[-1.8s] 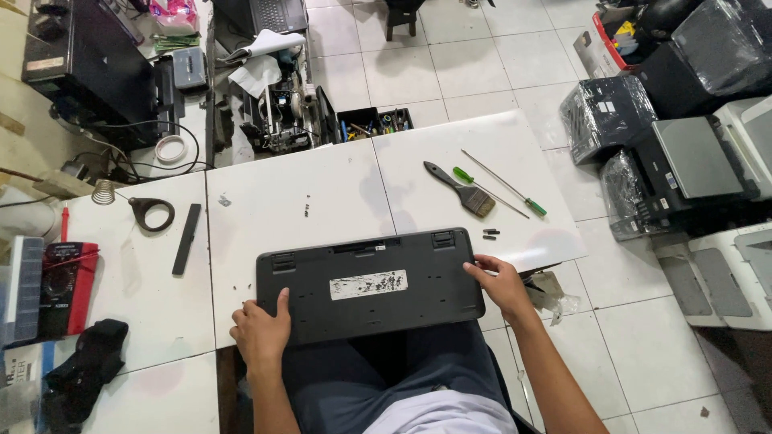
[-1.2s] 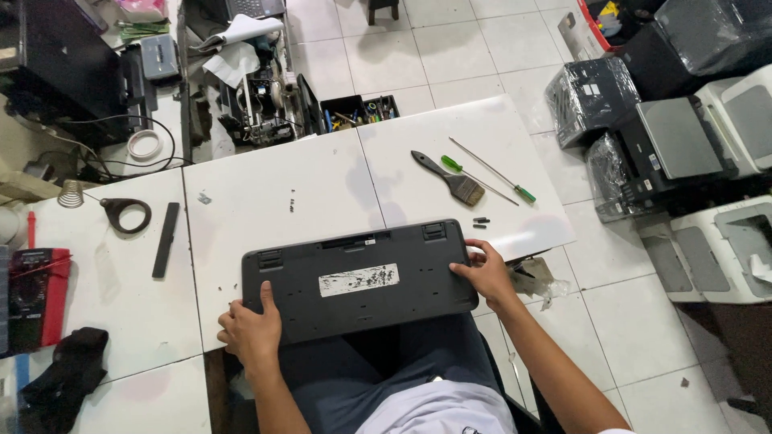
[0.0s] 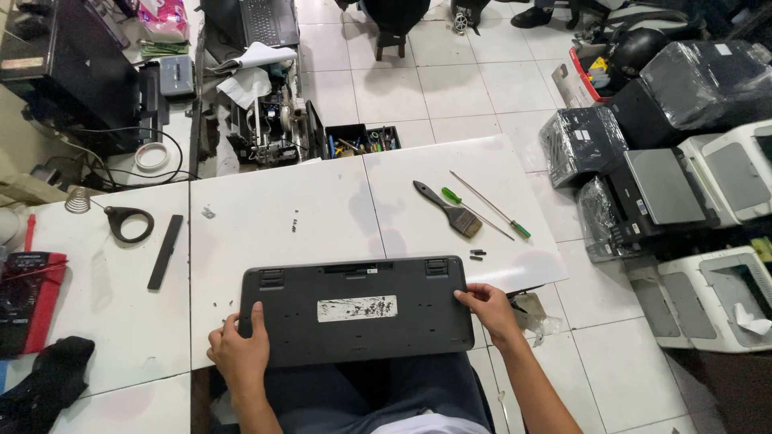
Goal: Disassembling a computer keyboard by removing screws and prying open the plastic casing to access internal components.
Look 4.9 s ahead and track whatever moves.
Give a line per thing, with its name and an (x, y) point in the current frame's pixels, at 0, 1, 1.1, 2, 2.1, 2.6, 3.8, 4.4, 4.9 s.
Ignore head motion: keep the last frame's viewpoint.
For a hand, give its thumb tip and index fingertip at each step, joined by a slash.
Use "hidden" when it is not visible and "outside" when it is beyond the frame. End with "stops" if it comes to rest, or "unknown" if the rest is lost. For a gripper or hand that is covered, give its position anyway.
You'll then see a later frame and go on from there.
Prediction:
black keyboard back cover: (356, 310) (360, 306) (359, 305) (359, 299) stops
short screwdriver with bright green handle: (473, 210) (473, 210) (473, 210) (473, 210) (473, 210) (473, 210) (466, 204) (445, 197) (379, 261)
left hand: (256, 306)/(240, 317) (270, 296)/(242, 300) (271, 297)/(239, 301) (253, 302)/(245, 312) (252, 301)/(243, 311) (276, 310)/(241, 312) (279, 312)/(240, 311) (331, 318)/(326, 302) (346, 316)/(337, 297)
right hand: (457, 293)/(464, 288) (457, 332)/(474, 317) (454, 328)/(472, 315) (444, 317)/(470, 288) (444, 316)/(469, 285) (486, 267)/(488, 253) (491, 223)/(491, 222) (448, 242)/(447, 231) (366, 287)/(367, 282)

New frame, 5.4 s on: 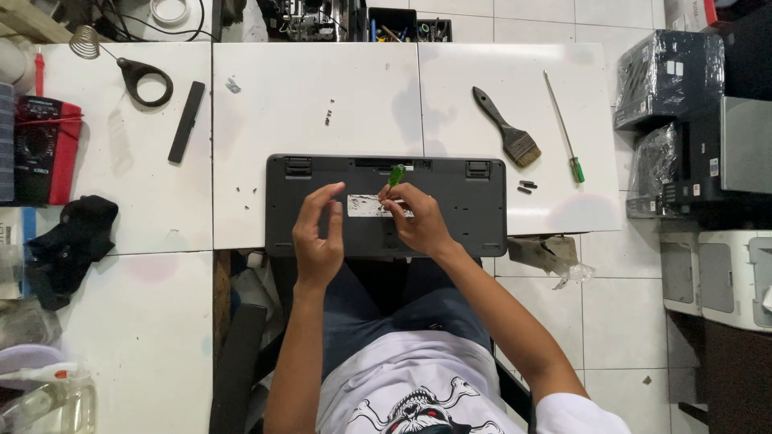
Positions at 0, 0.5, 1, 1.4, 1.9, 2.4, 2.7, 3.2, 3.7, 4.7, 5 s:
short screwdriver with bright green handle: (391, 184) (389, 204) (389, 204) (389, 204) (388, 194) (448, 167) (452, 165) (455, 189) (429, 118) (424, 135) (424, 135)
left hand: (335, 205)/(340, 183) (395, 207)/(397, 192) (400, 214)/(409, 187) (398, 199)/(388, 193) (397, 194)/(395, 173) (388, 191)/(383, 171) (396, 190)/(394, 170) (438, 191)/(465, 170) (299, 187)/(269, 168) (285, 192)/(263, 195) (281, 193)/(262, 194)
right hand: (384, 200)/(382, 197) (384, 212)/(378, 208) (391, 210)/(387, 212) (397, 212)/(382, 212) (372, 206)/(372, 211) (420, 184)/(415, 177) (424, 185)/(420, 180) (441, 198)/(437, 210) (470, 143)/(451, 129) (490, 201)/(509, 189) (487, 203)/(504, 189)

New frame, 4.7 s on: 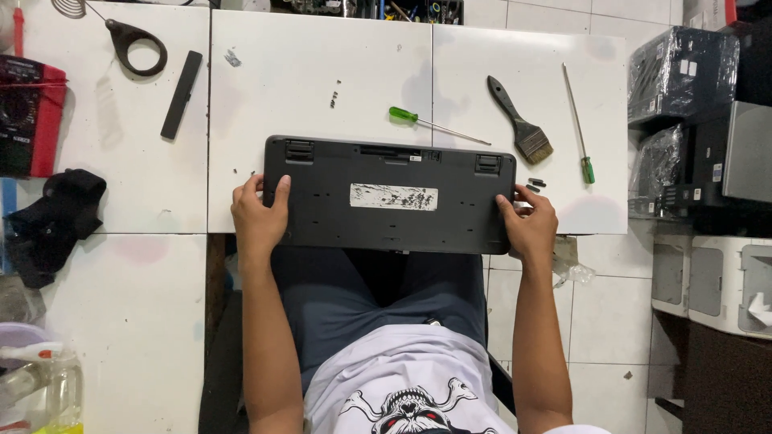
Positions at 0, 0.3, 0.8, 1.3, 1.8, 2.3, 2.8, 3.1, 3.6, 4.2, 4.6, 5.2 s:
black keyboard back cover: (391, 195) (390, 195) (388, 194) (392, 181) (402, 159) (421, 161) (165, 249) (199, 255) (195, 201) (157, 196) (138, 192) (112, 161)
left hand: (286, 177)/(262, 177) (282, 177)/(261, 177) (271, 185)/(257, 178) (250, 175)/(242, 163) (248, 159)/(232, 141) (260, 128)/(273, 115) (305, 112)/(336, 85) (334, 119)/(376, 89) (359, 118)/(420, 90) (320, 94)/(364, 65) (269, 120)/(337, 83) (266, 114)/(316, 89)
right hand: (497, 197)/(517, 185) (494, 198)/(512, 185) (499, 195)/(517, 180) (529, 182)/(542, 163) (580, 152)/(587, 119) (585, 397)/(632, 146) outside outside (302, 320)/(298, 285) (476, 189)/(479, 180) (422, 152)/(416, 147) (422, 147)/(416, 146)

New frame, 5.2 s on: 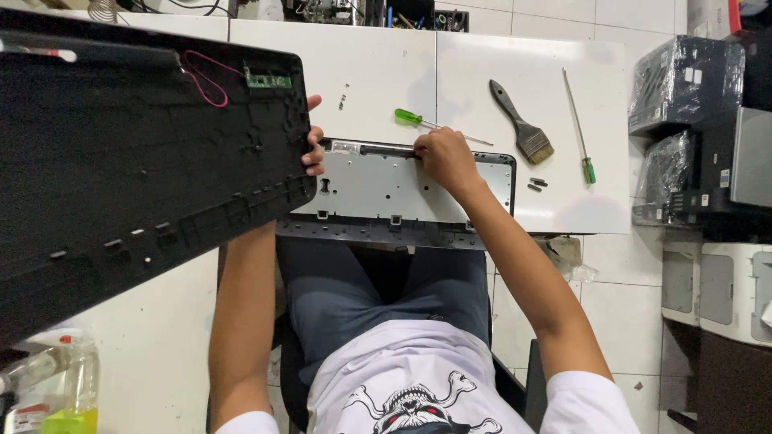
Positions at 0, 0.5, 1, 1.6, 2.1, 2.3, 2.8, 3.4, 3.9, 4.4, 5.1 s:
black keyboard back cover: (133, 157) (100, 140) (111, 146) (119, 155) (119, 157) (116, 155) (117, 160) (123, 152) stops
left hand: (273, 117)/(320, 95) (225, 97)/(289, 88) (225, 107)/(292, 97) (239, 106)/(306, 106) (256, 97)/(300, 116) (260, 96)/(297, 123) (276, 98)/(293, 138) (283, 101)/(298, 140) (270, 104)/(305, 130) (266, 113)/(309, 125) (266, 119)/(315, 120)

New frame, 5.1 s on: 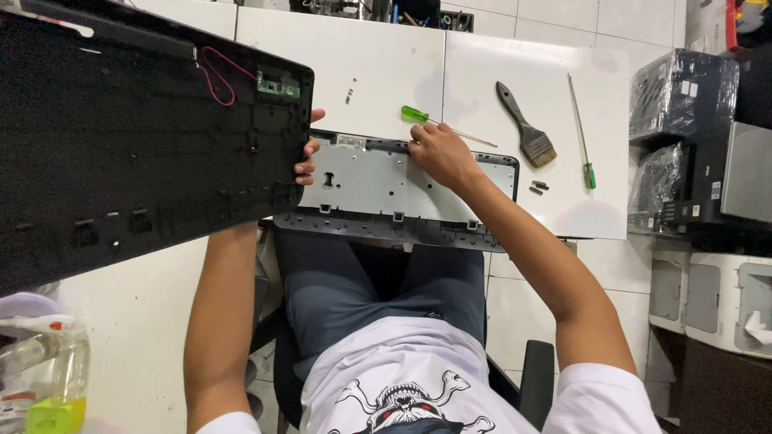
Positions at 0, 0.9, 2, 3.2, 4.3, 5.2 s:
black keyboard back cover: (133, 136) (129, 147) (129, 146) (160, 124) (378, 72) (253, 148)
left hand: (276, 110)/(325, 114) (256, 127)/(318, 115) (233, 134)/(315, 119) (357, 149)/(403, 166) (348, 165)/(370, 157) (266, 223)/(246, 193)
right hand: (420, 149)/(414, 149) (428, 150)/(419, 152) (426, 146)/(419, 144) (407, 100)/(383, 107) (503, 97)/(494, 127) (516, 119)/(519, 109)

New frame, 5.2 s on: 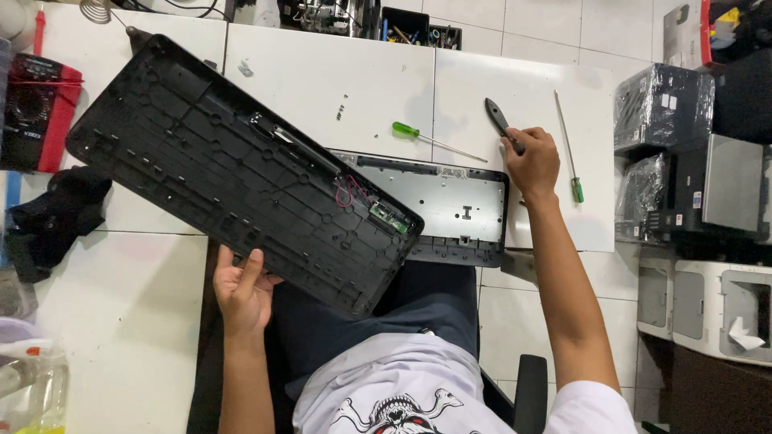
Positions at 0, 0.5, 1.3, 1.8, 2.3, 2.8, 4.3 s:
black keyboard back cover: (241, 175) (223, 187) (237, 197) (248, 225) (256, 234) (258, 235) (208, 242)
left hand: (255, 251)/(235, 220) (237, 260)/(220, 231) (243, 268)/(228, 239) (248, 291)/(235, 262) (255, 298)/(246, 268) (257, 298)/(248, 270) (224, 311)/(214, 286)
right hand: (505, 140)/(509, 131) (504, 136)/(503, 133) (421, 131)/(418, 126) (376, 132)/(368, 132) (342, 120)/(337, 104) (343, 121)/(334, 98) (333, 124)/(294, 106)

